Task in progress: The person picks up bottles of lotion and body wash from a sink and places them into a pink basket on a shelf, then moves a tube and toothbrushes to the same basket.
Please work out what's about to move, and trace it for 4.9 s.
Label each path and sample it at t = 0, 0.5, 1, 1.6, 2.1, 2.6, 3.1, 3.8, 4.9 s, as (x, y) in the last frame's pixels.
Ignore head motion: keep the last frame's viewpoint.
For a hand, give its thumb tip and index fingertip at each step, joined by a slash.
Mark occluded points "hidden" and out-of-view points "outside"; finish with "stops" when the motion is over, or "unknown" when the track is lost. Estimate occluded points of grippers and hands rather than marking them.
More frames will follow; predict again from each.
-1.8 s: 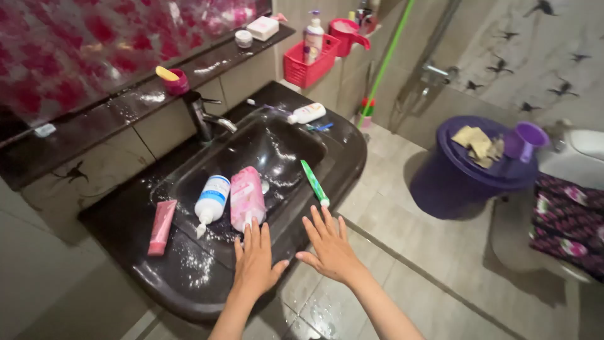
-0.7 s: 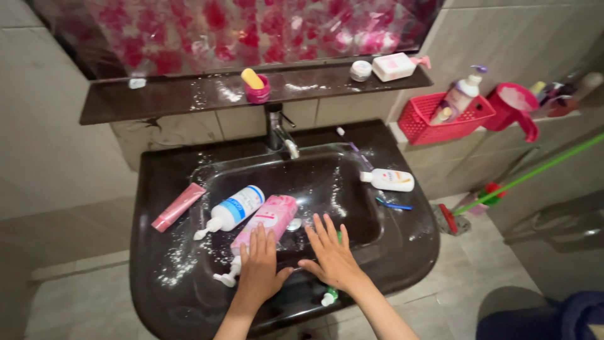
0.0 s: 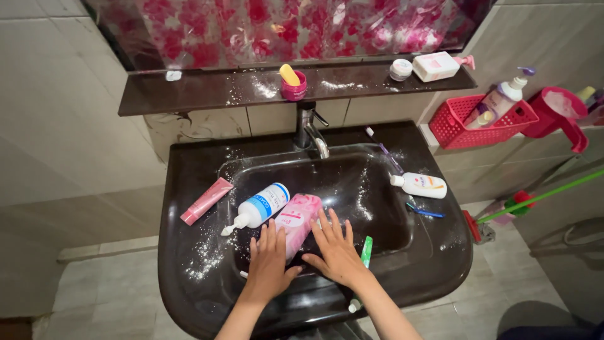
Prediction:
left hand: (299, 271)/(282, 226) (312, 263)/(289, 223) (313, 264)/(285, 227) (319, 270)/(290, 234) (330, 283)/(299, 245) (341, 293)/(309, 258) (341, 296)/(312, 262) (314, 276)/(287, 238) (346, 269)/(336, 226)
right hand: (305, 258)/(313, 220) (313, 251)/(317, 213) (322, 248)/(323, 210) (328, 251)/(331, 214) (343, 264)/(345, 229) (354, 274)/(354, 239) (361, 274)/(358, 241) (334, 256)/(334, 219) (379, 252)/(394, 223)

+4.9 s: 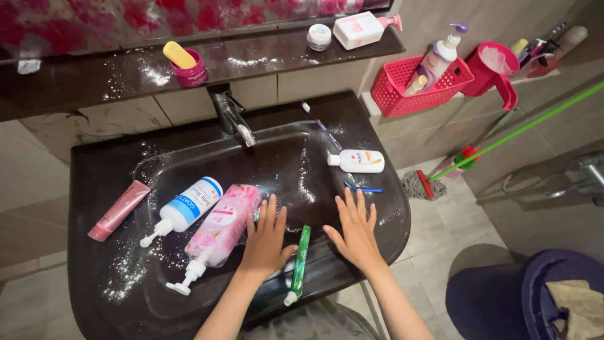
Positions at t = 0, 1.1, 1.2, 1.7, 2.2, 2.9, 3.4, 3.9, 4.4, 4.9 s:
pink plastic water dipper: (491, 69) (491, 69) (491, 69) (491, 69) (491, 69) (491, 69) (491, 69) (491, 69) (491, 69) (491, 47)
left hand: (296, 249)/(282, 208) (328, 273)/(311, 226) (341, 270)/(324, 223) (370, 271)/(348, 229) (352, 233)/(327, 192) (430, 157)/(408, 123) (467, 130)/(442, 102) (444, 87)/(420, 64) (498, 60)/(489, 47) (502, 72)/(499, 74)
right hand: (326, 228)/(339, 197) (354, 238)/(363, 207) (363, 237)/(372, 206) (399, 236)/(406, 205) (366, 210)/(366, 177) (435, 146)/(431, 115) (469, 113)/(470, 84) (473, 65)/(477, 46) (499, 52)/(508, 33) (526, 62)/(520, 53)

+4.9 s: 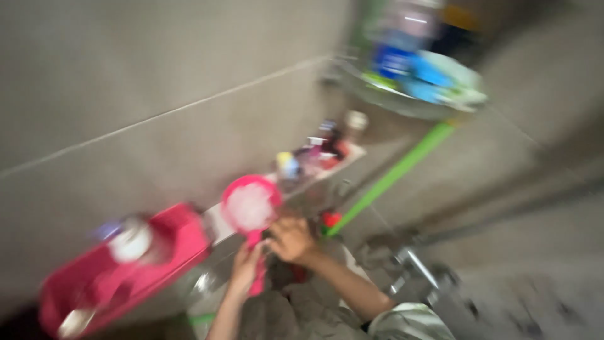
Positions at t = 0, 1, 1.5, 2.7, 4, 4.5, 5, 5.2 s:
pink plastic water dipper: (251, 206) (508, 294) (544, 308) hidden hidden hidden hidden hidden
clear toothbrush holder with toiletries: (300, 165) (300, 165) (300, 165) (300, 165) (304, 169) (266, 192) (267, 197) (267, 197)
left hand: (259, 246)/(262, 243) (484, 337)/(484, 328) outside (313, 265)/(291, 232) (199, 252)/(185, 264) (200, 250)/(186, 260) (208, 256)/(184, 273) (208, 262)/(177, 272)
right hand: (269, 244)/(270, 223) outside/(578, 339) outside (330, 265)/(347, 234) (286, 197)/(282, 190) (253, 221)/(247, 217) (247, 214)/(235, 204) (237, 227)/(224, 215)

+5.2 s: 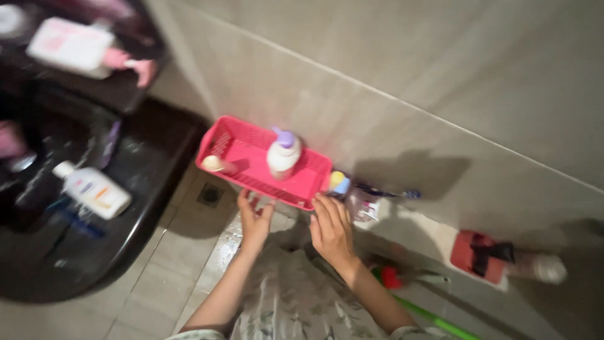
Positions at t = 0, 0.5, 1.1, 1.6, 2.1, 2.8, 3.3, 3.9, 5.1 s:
green toothpaste tube: hidden outside outside outside outside outside outside outside (37, 250)
left hand: (271, 205)/(249, 188) (204, 239)/(190, 213) (61, 261)/(27, 233) (18, 287)/outside outside outside outside outside outside
right hand: (314, 217)/(316, 200) (207, 250)/(198, 224) (68, 252)/(49, 226) (7, 267)/outside outside outside outside outside outside

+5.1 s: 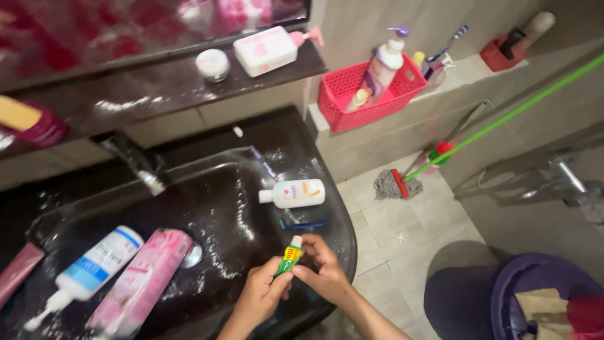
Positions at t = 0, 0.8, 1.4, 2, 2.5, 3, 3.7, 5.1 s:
green toothpaste tube: (290, 258) (415, 181) (417, 121) (432, 48) (453, 29) (447, 30) (443, 29) hidden
left hand: (290, 273)/(294, 267) (428, 184)/(429, 176) (428, 118)/(420, 120) (374, 103)/(371, 114) (390, 100)/(391, 115) (469, 67)/(441, 63) (471, 74)/(439, 64) (353, 205)/(318, 207)
right hand: (294, 269)/(295, 241) (435, 178)/(438, 145) (444, 104)/(448, 87) (459, 28)/(463, 15) (478, 8)/outside (465, 13)/(465, 2) (456, 28)/(449, 10) (345, 179)/(326, 171)

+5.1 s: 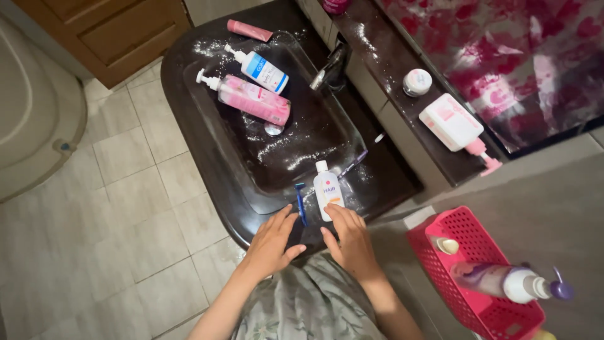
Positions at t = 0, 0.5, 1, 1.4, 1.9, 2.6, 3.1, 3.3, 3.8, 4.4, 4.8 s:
purple toothbrush: (360, 158) (360, 158) (360, 158) (358, 146) (357, 152) (293, 186) (329, 227) (354, 249) (471, 319) outside outside
left hand: (303, 249)/(294, 214) (301, 227)/(289, 195) (304, 218)/(289, 189) (304, 220)/(290, 191) (304, 214)/(294, 191) (296, 193)/(299, 190) (329, 230)/(328, 230) (357, 262)/(354, 259) outside/(460, 339) outside outside
right hand: (323, 230)/(327, 208) (327, 188)/(328, 168) (328, 178)/(328, 162) (340, 166)/(340, 156) (348, 162)/(349, 158) (307, 209)/(305, 192) (333, 218)/(327, 216) (358, 238)/(354, 236) (488, 325)/(485, 318) outside outside

